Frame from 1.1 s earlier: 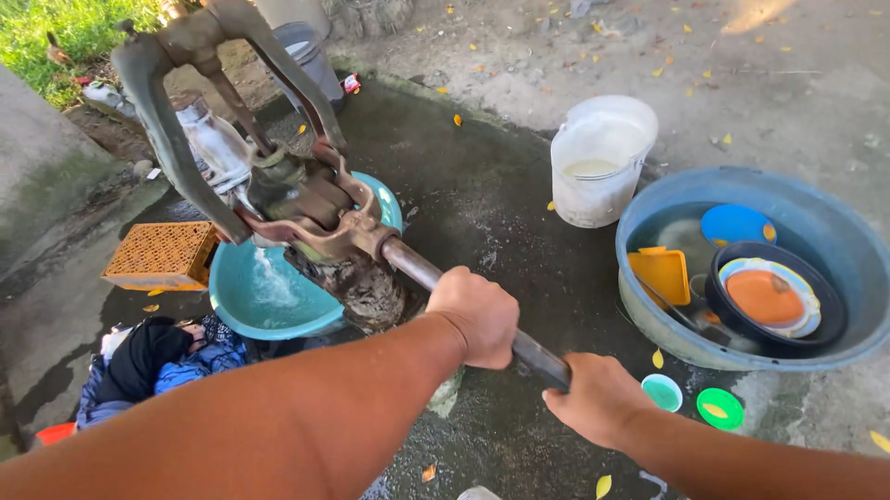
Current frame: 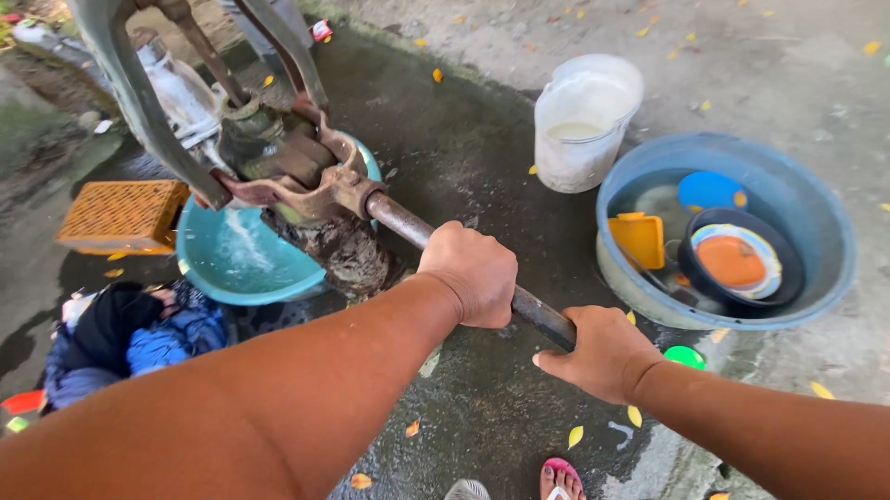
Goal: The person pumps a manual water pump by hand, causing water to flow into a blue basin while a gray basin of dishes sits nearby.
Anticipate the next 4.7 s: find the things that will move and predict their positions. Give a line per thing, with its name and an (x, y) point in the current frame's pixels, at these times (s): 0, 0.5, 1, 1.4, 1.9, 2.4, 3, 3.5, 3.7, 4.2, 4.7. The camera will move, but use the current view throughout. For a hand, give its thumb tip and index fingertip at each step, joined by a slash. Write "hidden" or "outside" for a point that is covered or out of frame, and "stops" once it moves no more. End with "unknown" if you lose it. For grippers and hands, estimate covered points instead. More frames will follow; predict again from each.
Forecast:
metal water pump handle: (410, 226) (391, 219) (416, 230) (422, 249) (410, 218) (412, 244) (403, 202) (408, 228) (406, 239) (404, 203) (406, 233)
left hand: (487, 306)/(480, 298) (485, 287)/(485, 283) (537, 333)/(531, 321) (520, 347)/(510, 336) (537, 331)/(521, 306) (517, 344)/(504, 333) (550, 316)/(531, 292) (518, 337)/(509, 321) (501, 342)/(493, 330) (536, 314)/(522, 289) (510, 332)/(502, 323)
right hand: (540, 362)/(565, 353) (555, 361)/(591, 345) (543, 346)/(562, 330) (531, 358)/(539, 352) (549, 333)/(565, 323) (525, 357)/(537, 351) (554, 337)/(574, 309) (524, 351)/(542, 340) (511, 351)/(525, 338) (551, 333)/(572, 309) (517, 347)/(532, 342)

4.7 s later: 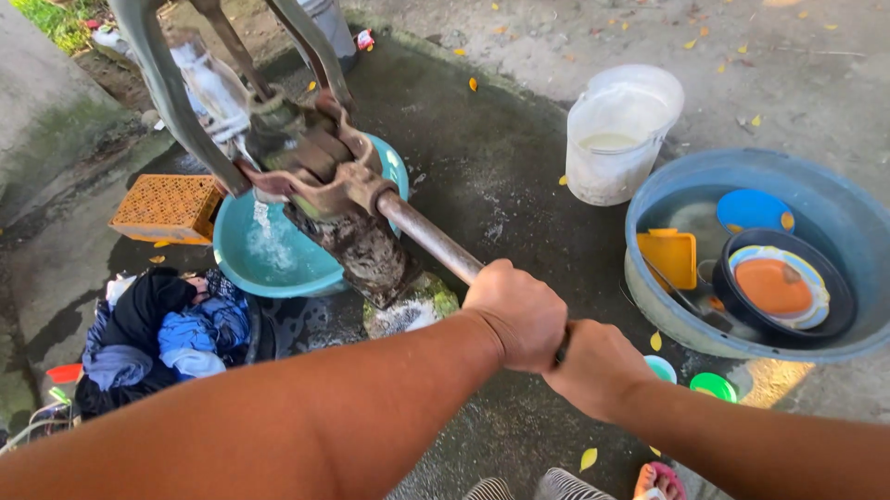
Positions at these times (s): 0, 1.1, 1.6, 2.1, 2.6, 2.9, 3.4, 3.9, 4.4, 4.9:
metal water pump handle: (434, 240) (431, 235) (427, 210) (436, 228) (427, 230) (435, 210) (427, 224) (383, 207) (416, 221) (407, 219)
left hand: (535, 350)/(527, 340) (534, 345)/(526, 335) (568, 329)/(553, 304) (548, 349)/(536, 331) (531, 339)/(520, 323) (561, 334)/(542, 306) (530, 335)/(520, 327) (490, 299)/(489, 284) (526, 328)/(552, 261) (489, 306)/(481, 304)
right hand: (542, 366)/(558, 363) (536, 359)/(553, 351) (572, 354)/(607, 349) (553, 359)/(573, 353) (560, 381)/(575, 366) (578, 350)/(597, 331) (543, 352)/(553, 340) (521, 346)/(561, 322) (540, 352)/(556, 334) (547, 346)/(545, 317)

